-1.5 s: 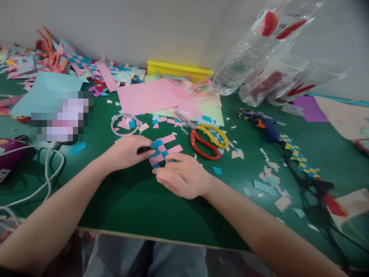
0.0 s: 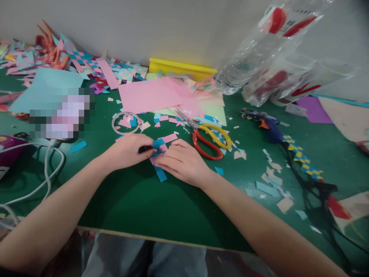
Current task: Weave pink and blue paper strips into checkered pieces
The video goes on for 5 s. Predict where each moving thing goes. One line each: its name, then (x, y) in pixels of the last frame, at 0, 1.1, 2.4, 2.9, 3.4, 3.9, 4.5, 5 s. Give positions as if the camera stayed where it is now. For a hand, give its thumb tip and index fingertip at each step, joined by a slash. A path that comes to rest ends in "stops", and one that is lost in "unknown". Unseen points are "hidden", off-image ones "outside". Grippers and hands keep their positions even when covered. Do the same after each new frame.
left hand: (156, 150)/(149, 154) (156, 151)/(151, 155) (156, 151)/(150, 155) (155, 151)/(148, 155) (154, 150)/(150, 154) (155, 152)/(150, 155) (150, 156)/(151, 156) (148, 158)/(154, 153)

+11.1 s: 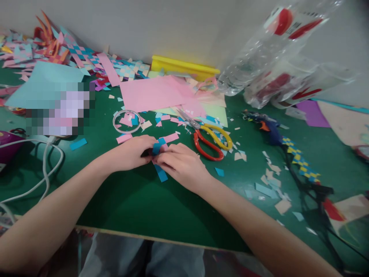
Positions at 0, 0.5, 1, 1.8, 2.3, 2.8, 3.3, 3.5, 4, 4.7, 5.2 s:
left hand: (152, 157)/(155, 158) (153, 159)/(155, 157) (152, 159)/(157, 157) (153, 159)/(159, 154) (153, 159)/(159, 154) (153, 159)/(160, 154) (152, 160)/(164, 154) (151, 160)/(163, 153) (152, 161)/(162, 154) (153, 160)/(163, 154) (153, 159)/(160, 155)
right hand: (158, 160)/(159, 165) (158, 161)/(159, 161) (157, 162)/(157, 157) stops

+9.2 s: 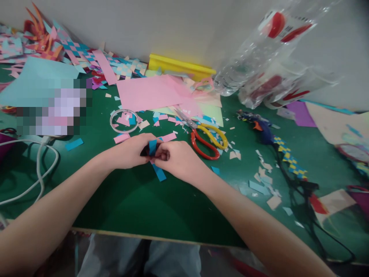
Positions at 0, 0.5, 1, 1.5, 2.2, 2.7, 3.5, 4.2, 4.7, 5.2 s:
left hand: (150, 159)/(158, 152) (151, 159)/(161, 149) (149, 158)/(164, 146) (150, 158)/(163, 146) (150, 158)/(162, 147) (150, 158)/(162, 149) (149, 159)/(163, 149) stops

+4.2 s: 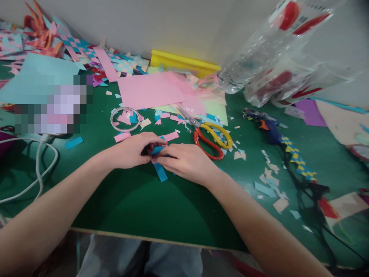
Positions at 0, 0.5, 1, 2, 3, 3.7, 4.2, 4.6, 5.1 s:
left hand: (152, 157)/(166, 145) (154, 158)/(167, 145) (151, 157)/(166, 147) (153, 157)/(163, 153) (153, 155)/(166, 150) stops
right hand: (161, 162)/(155, 160) (161, 162)/(158, 162) (156, 161)/(154, 162) (162, 158)/(156, 162) (157, 159)/(157, 160) (161, 162)/(161, 162) (157, 160)/(158, 163) (160, 161)/(159, 164) (161, 163)/(161, 166)

